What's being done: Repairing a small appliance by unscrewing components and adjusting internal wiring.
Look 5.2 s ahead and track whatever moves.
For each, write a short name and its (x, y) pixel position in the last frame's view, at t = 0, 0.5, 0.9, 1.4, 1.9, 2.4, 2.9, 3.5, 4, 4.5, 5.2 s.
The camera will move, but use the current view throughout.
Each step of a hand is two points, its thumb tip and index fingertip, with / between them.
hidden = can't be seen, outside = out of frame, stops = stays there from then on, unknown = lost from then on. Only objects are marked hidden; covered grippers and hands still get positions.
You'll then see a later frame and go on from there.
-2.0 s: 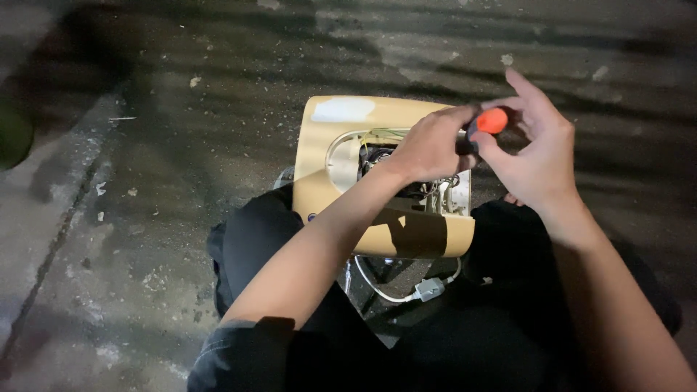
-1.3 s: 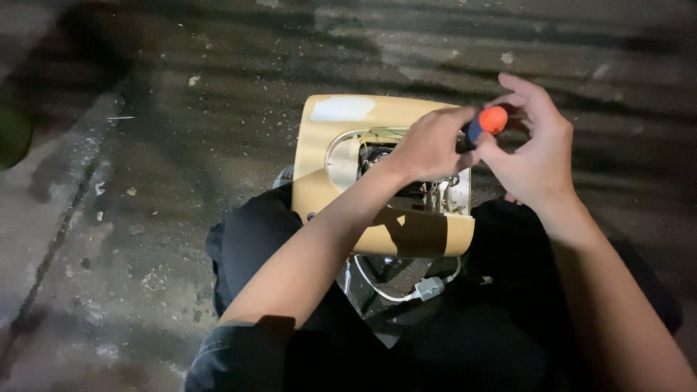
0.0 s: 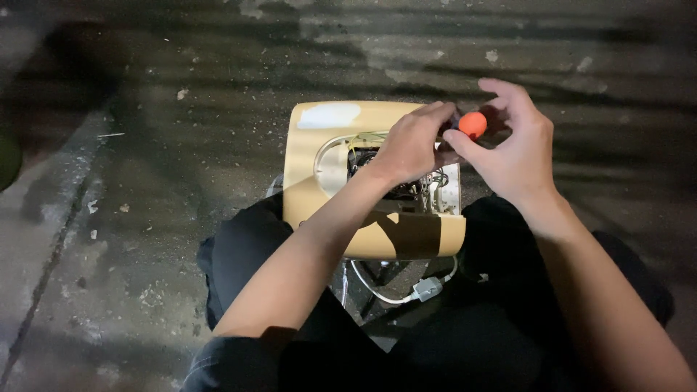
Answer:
orange and blue screwdriver: (464, 128) (452, 134) (459, 129) (463, 129) (457, 133) (438, 121) (426, 106) (433, 137) (408, 147) (409, 153) (416, 144)
left hand: (452, 157)/(453, 127) (457, 154)/(448, 138) (463, 156)/(451, 137) (455, 152)/(451, 137) (457, 145)/(450, 139) (451, 135)/(433, 126) (443, 122)/(426, 122) (448, 153)/(434, 144) (420, 153)/(415, 140) (417, 158)/(415, 146) (432, 159)/(421, 155)
right hand: (457, 140)/(482, 83) (462, 142)/(476, 87) (463, 140)/(475, 90) (459, 143)/(477, 87) (482, 146)/(475, 87) (430, 187)/(436, 174) (464, 176)/(464, 174) outside (471, 365)/(471, 362) (472, 349)/(470, 341) (560, 346)/(554, 335)

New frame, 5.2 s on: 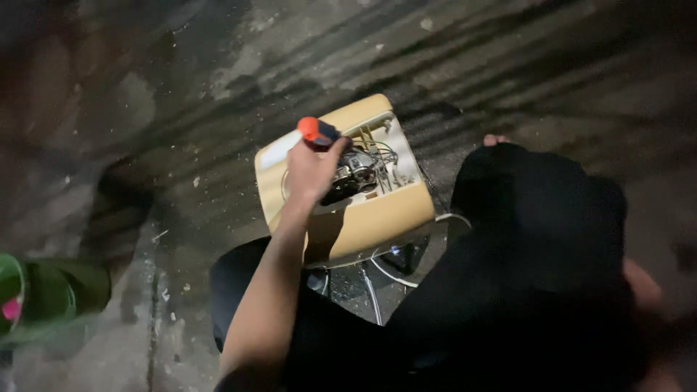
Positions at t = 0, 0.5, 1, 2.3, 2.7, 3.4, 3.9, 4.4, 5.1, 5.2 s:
orange and blue screwdriver: (325, 136) (362, 118) (366, 101) (343, 109) (347, 100) (346, 106) (354, 107) (342, 106) stops
left hand: (342, 142)/(336, 142) (371, 128)/(354, 113) (373, 129)/(363, 107) (353, 128)/(345, 115) (352, 129)/(349, 106) (354, 128)/(345, 103) (360, 132)/(346, 109) (353, 133)/(342, 115) stops
right hand: (623, 267)/(615, 258) (526, 167)/(562, 119) (351, 99)/(351, 72) (350, 112)/(334, 83) (348, 106)/(339, 80) (347, 110)/(330, 65) (340, 113)/(334, 65) (342, 117)/(330, 69) (342, 119)/(330, 68) (345, 120)/(322, 68)

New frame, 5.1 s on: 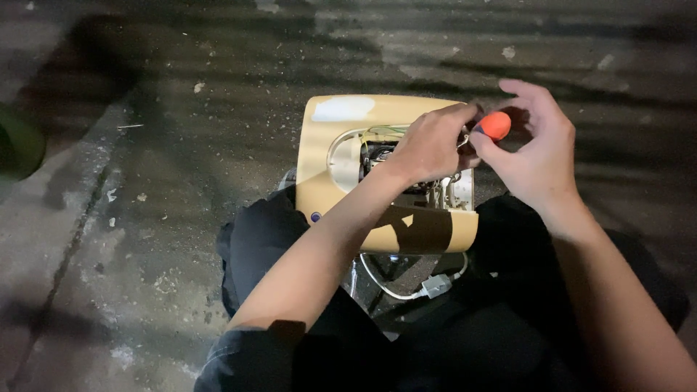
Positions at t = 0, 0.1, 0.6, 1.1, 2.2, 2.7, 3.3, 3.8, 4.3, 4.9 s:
orange and blue screwdriver: (484, 131) (483, 134) (487, 130) (488, 130) (452, 112) (423, 95) (327, 164) (293, 168) (289, 173) (342, 175)
left hand: (472, 159)/(473, 127) (470, 156)/(472, 131) (473, 154)/(469, 132) (475, 155)/(466, 131) (470, 127)/(444, 124) (451, 110)/(435, 110) (338, 161)/(330, 150) (309, 168)/(290, 153) (302, 173)/(283, 158) (364, 178)/(352, 169)
right hand: (478, 141)/(503, 86) (485, 145)/(500, 83) (475, 141)/(505, 83) (476, 139)/(506, 84) (456, 176)/(458, 169) (550, 182)/(545, 177) (456, 374)/(464, 371) (467, 356)/(466, 362) (463, 334)/(460, 338) (515, 340)/(518, 338)

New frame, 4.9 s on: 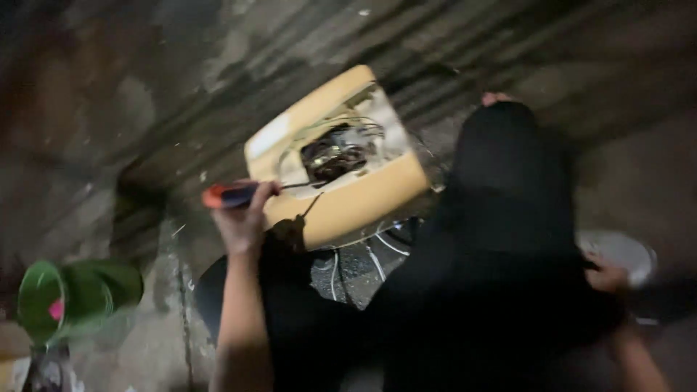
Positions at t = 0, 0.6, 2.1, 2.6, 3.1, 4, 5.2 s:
orange and blue screwdriver: (248, 193) (248, 173) (254, 174) (321, 288) (329, 287) (361, 276) (289, 138)
left hand: (269, 187)/(256, 184) (269, 167)/(260, 168) (275, 172)/(267, 170) (352, 288)/(346, 276) (356, 289)/(351, 276) (381, 273)/(370, 264) (306, 129)/(307, 137)
right hand: (573, 262)/(579, 259) (558, 294)/(584, 314) (373, 343)/(404, 344) (351, 300)/(381, 223) (385, 277)/(387, 202) (395, 250)/(375, 191) (413, 158)/(411, 140)

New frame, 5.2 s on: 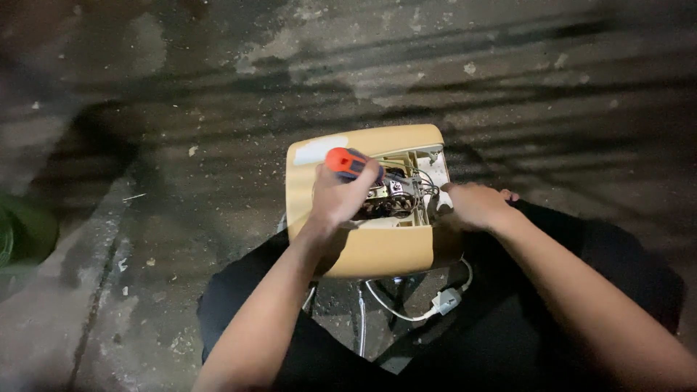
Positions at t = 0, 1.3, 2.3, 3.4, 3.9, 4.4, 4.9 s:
orange and blue screwdriver: (357, 168) (365, 158) (343, 148) (335, 148) (334, 152) (339, 162) (331, 161)
left hand: (384, 167)/(373, 171) (384, 159)/(373, 165) (355, 157)/(341, 163) (347, 157)/(336, 161) (344, 163)/(331, 168) (344, 169)/(329, 172) (339, 165)/(321, 170)
right hand: (450, 219)/(447, 199) (446, 202)/(453, 196) (406, 218)/(399, 177) (383, 205)/(381, 201) (388, 212)/(390, 212) (401, 205)/(404, 209) (380, 207)/(383, 206)

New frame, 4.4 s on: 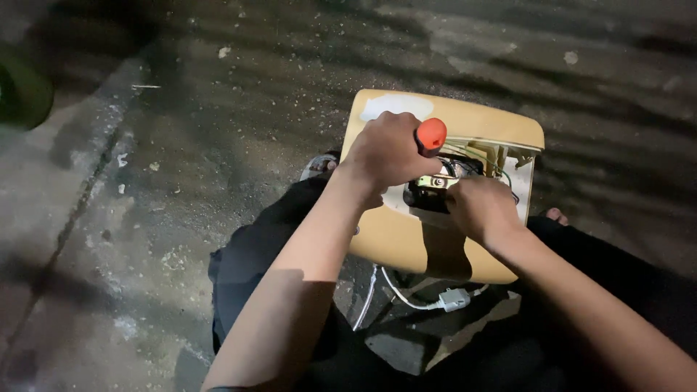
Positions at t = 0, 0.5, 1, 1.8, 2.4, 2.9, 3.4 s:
orange and blue screwdriver: (429, 140) (424, 137) (422, 140) (412, 139) (412, 137) (408, 139) (425, 134)
small metal component with wires: (479, 181) (477, 179) (474, 182) (472, 180) (471, 179) (476, 210) (491, 211)
left hand: (434, 152)/(410, 148) (433, 147)/(405, 144) (429, 152)/(404, 149) (420, 149)/(394, 145) (423, 153)/(397, 148) (411, 162)/(405, 149) (439, 150)/(413, 145)
right hand: (458, 201)/(457, 205) (434, 197)/(437, 196) (436, 201)/(439, 203) (470, 206)/(460, 194) (447, 198)/(445, 200) (488, 219)/(491, 221) (473, 234)/(470, 209)

